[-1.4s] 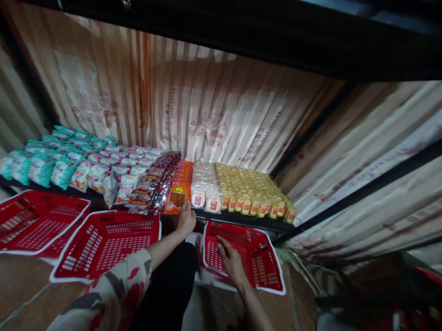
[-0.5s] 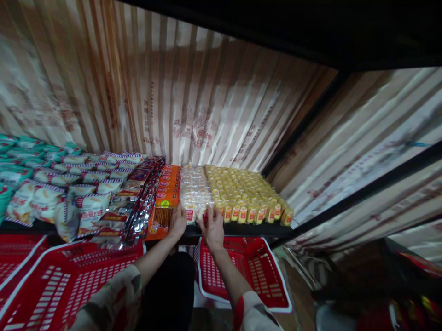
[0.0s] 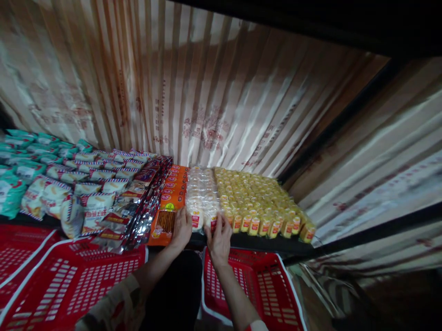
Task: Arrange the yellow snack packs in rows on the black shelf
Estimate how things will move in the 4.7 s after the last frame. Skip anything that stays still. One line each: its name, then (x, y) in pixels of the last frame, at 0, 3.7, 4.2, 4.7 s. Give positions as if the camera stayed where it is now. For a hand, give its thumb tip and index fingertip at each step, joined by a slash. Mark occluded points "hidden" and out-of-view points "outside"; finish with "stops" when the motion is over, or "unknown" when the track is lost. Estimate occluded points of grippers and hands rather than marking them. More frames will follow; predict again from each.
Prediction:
right hand: (209, 226)/(219, 214) (197, 216)/(196, 206) stops

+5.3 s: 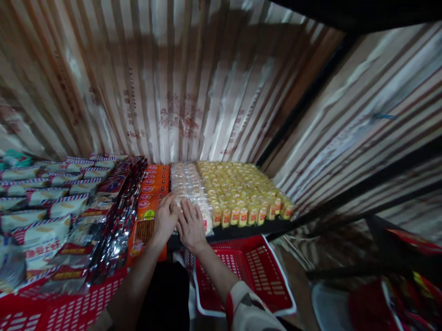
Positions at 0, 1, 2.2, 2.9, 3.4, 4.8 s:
left hand: (174, 203)/(178, 195) (216, 297)/(222, 290) (157, 223)/(156, 211) (164, 222)/(161, 211) (163, 224)/(162, 209) (166, 219)/(161, 208)
right hand: (178, 222)/(176, 208) (265, 238)/(258, 228) unknown

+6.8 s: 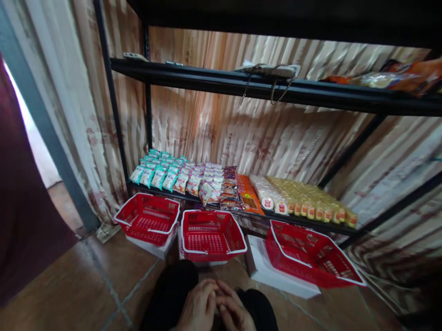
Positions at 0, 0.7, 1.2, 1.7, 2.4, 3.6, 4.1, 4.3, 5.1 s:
left hand: (209, 294)/(220, 294) (151, 246)/(158, 246) (166, 222)/(172, 224) (186, 206)/(191, 206) (191, 189)/(193, 182) (207, 190)/(209, 186) (206, 192)/(211, 185) (208, 193)/(214, 189) (217, 196)/(217, 186)
right hand: (213, 303)/(205, 304) (197, 208)/(202, 207) unknown

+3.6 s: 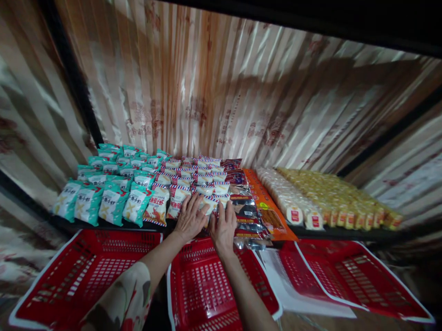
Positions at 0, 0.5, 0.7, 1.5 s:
left hand: (205, 215)/(209, 207) (203, 216)/(211, 205) (207, 218)/(217, 211) (223, 220)/(221, 203)
right hand: (214, 215)/(219, 201) (219, 220)/(221, 202) (230, 213)/(230, 196) (231, 203)/(230, 192)

